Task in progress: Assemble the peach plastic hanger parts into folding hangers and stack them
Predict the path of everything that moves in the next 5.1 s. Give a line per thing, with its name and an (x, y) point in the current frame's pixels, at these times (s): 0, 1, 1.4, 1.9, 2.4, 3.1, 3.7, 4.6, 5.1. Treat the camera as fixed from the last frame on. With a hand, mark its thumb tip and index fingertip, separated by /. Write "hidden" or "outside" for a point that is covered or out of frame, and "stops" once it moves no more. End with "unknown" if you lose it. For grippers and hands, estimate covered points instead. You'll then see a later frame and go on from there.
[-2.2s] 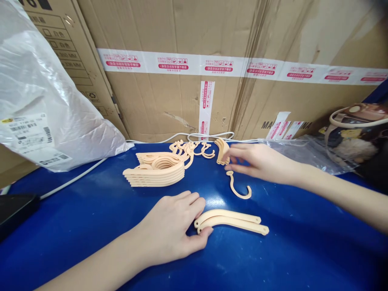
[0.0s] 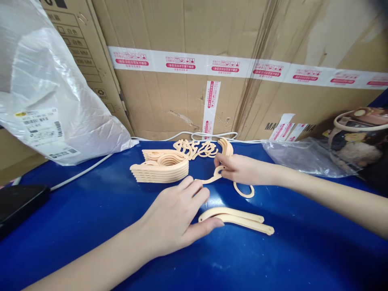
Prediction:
small notched peach hanger extension: hidden (207, 143) (206, 138) (208, 181) stops
left hand: (222, 222)/(206, 208) (203, 200)/(204, 197) (202, 196)/(196, 199) (199, 195)/(198, 197) (203, 200)/(207, 188) (205, 200)/(212, 189) (201, 198)/(208, 201) (214, 214)/(220, 203) (216, 231)/(209, 218)
right hand: (222, 170)/(217, 169) (212, 144)/(211, 147) (219, 140)/(219, 141) (217, 186)/(215, 180) (219, 182)/(216, 177) (247, 178)/(242, 171) (248, 196)/(239, 171) stops

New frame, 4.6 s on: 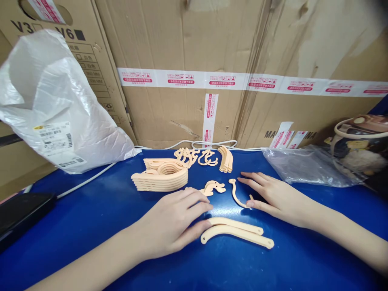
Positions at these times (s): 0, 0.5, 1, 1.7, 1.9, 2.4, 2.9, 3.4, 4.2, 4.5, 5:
peach plastic hanger hook: (235, 196) (235, 196) (235, 196) (241, 198) (259, 182) (237, 182) (231, 180) (229, 182) stops
long curved peach hanger arm: (237, 233) (237, 233) (240, 236) (244, 237) (246, 239) (224, 227) (179, 211) (185, 207) (191, 207) stops
left hand: (209, 224)/(216, 213) (212, 243)/(205, 229) (210, 233)/(205, 229) (217, 229)/(217, 228) (219, 229)/(220, 227) (211, 195)/(214, 202) (205, 222)/(199, 225) (208, 211)/(206, 218) (209, 213)/(217, 213) (210, 215)/(216, 209) (206, 214)/(216, 207)
right hand: (244, 203)/(237, 180) (244, 206)/(237, 179) (245, 196)/(237, 181) (244, 185)/(246, 189) (241, 184)/(241, 184) (219, 195)/(222, 196) (222, 187)/(222, 191) (222, 192)/(218, 175) (224, 193)/(217, 175) (223, 195)/(214, 176) (223, 197)/(215, 174)

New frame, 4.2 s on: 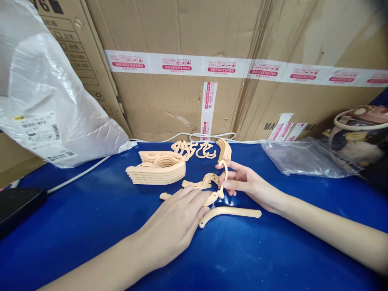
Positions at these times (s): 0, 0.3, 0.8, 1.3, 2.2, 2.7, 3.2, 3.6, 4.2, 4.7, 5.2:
peach plastic hanger hook: (226, 175) (225, 177) (228, 177) (229, 175) (229, 172) (246, 157) (248, 159) (232, 178) (213, 165) (212, 169) (216, 178)
long curved peach hanger arm: (189, 200) (190, 201) (187, 200) (185, 204) (185, 203) (213, 199) (214, 199) (204, 243) (199, 210) (190, 218) (182, 233)
long curved peach hanger arm: (230, 211) (230, 211) (230, 211) (230, 211) (230, 211) (230, 211) (230, 211) (227, 212) (221, 214) (235, 204) (234, 206)
left hand: (207, 206)/(216, 206) (208, 208)/(215, 201) (204, 207)/(214, 199) (194, 209)/(212, 198) (205, 206)/(215, 195) (219, 204)/(217, 203) (213, 202)/(213, 207) (226, 219)/(228, 220) (211, 198)/(215, 196) (217, 192)/(217, 203) (216, 197)/(225, 206)
right hand: (223, 185)/(215, 167) (222, 187)/(212, 168) (222, 189)/(213, 167) (222, 184)/(215, 160) (218, 186)/(213, 170) (238, 173)/(233, 173) (240, 173)/(230, 176) (229, 207)/(232, 210) (231, 210)/(222, 212) (234, 211)/(224, 202) (237, 213)/(223, 200)

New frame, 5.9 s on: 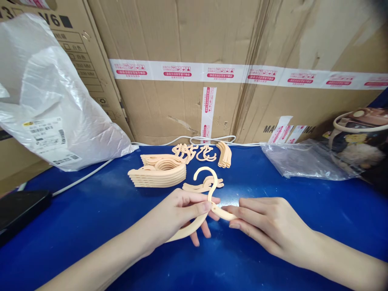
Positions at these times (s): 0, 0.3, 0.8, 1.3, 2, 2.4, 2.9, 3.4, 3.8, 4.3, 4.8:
peach plastic hanger hook: (214, 179) (215, 182) (218, 183) (218, 185) (229, 188) (232, 185) (229, 184) (238, 189) (241, 189) (239, 192) (241, 193)
long curved peach hanger arm: (185, 231) (190, 229) (176, 218) (183, 223) (227, 210) (237, 205) (231, 207) (236, 213) (236, 212) (238, 219) (239, 221)
long curved peach hanger arm: (233, 217) (233, 220) (236, 197) (227, 192) (232, 178) (235, 177) (233, 176) (244, 179) (246, 175) (245, 180) (247, 181)
small notched peach hanger extension: (201, 185) (201, 185) (201, 185) (201, 185) (201, 185) (205, 184) (204, 186) (202, 197) (209, 210) (209, 220) (210, 223)
left hand: (217, 204)/(221, 221) (219, 208)/(219, 224) (214, 212)/(206, 224) (220, 230)/(215, 228) (216, 219)/(223, 199) (216, 216)/(216, 190) (192, 198)/(210, 187) (206, 200)/(205, 195) (212, 211)/(209, 222) (216, 221)/(207, 224) (220, 222)/(208, 230)
right hand: (235, 224)/(222, 215) (235, 226)/(222, 223) (238, 212)/(227, 200) (234, 219)/(219, 198) (242, 187)/(239, 191) (247, 183)/(245, 185) (233, 211)/(231, 212) (236, 220)/(232, 211) (236, 217)/(226, 205) (238, 224)/(226, 213) (239, 225)/(229, 213)

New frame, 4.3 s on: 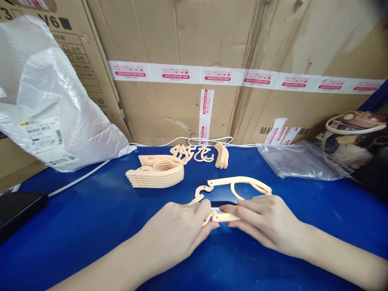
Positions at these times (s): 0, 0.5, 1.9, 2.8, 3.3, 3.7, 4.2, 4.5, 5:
peach plastic hanger hook: (235, 192) (236, 193) (231, 197) (235, 193) (233, 197) (232, 198) (231, 200) (231, 200) (228, 198)
long curved peach hanger arm: (234, 217) (235, 219) (231, 221) (233, 219) (233, 220) (233, 221) (232, 224) stops
long curved peach hanger arm: (241, 179) (243, 181) (236, 186) (242, 180) (239, 185) (239, 186) (237, 188) (237, 188) (235, 186)
small notched peach hanger extension: (206, 219) (206, 222) (207, 225) (204, 220) (206, 224) (204, 225) (203, 228) (202, 230) (194, 227)
left hand: (212, 220)/(204, 223) (216, 220)/(204, 228) (213, 224)/(203, 220) (215, 223)/(204, 224) (211, 221)/(201, 220) (208, 221)/(201, 224) (205, 225)/(199, 231) (205, 227)/(198, 235) (215, 234)/(210, 234)
right hand: (233, 222)/(223, 212) (235, 224)/(225, 212) (231, 228)/(223, 220) (234, 224)/(224, 213) (232, 226)/(222, 218) (231, 227)/(222, 221) (231, 230)/(220, 222) (231, 231)/(221, 222) (229, 234)/(217, 218)

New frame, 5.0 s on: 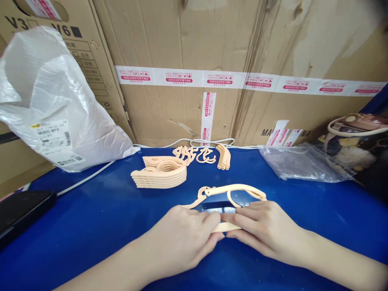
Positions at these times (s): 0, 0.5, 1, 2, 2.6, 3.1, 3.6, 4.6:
peach plastic hanger hook: (231, 199) (224, 196) (230, 195) (231, 184) (229, 183) (225, 189) hidden hidden
long curved peach hanger arm: (234, 226) (233, 216) (236, 224) (235, 226) (232, 230) (236, 232) (241, 241) (236, 259)
long curved peach hanger arm: (237, 187) (230, 185) (233, 185) (237, 178) (235, 180) (232, 183) (227, 209) (240, 225)
small notched peach hanger extension: (199, 198) (199, 198) (199, 198) (199, 198) (199, 198) (199, 198) (199, 198) (239, 179)
small notched peach hanger extension: (198, 225) (191, 222) (183, 219) (213, 203) (225, 206) (237, 222) (240, 228) (249, 242)
left hand: (218, 233)/(213, 233) (215, 227)/(206, 231) (205, 238)/(206, 235) (198, 220)/(221, 224) (214, 237)/(229, 234) (212, 241)/(237, 240) (215, 243)/(237, 247) (217, 249)/(233, 257)
right hand: (232, 233)/(220, 218) (241, 194)/(236, 196) (242, 193)/(232, 197) (245, 187)/(232, 186) (240, 189)/(231, 188) (238, 193)/(231, 193) (233, 213)/(231, 216) (245, 156)/(244, 158)

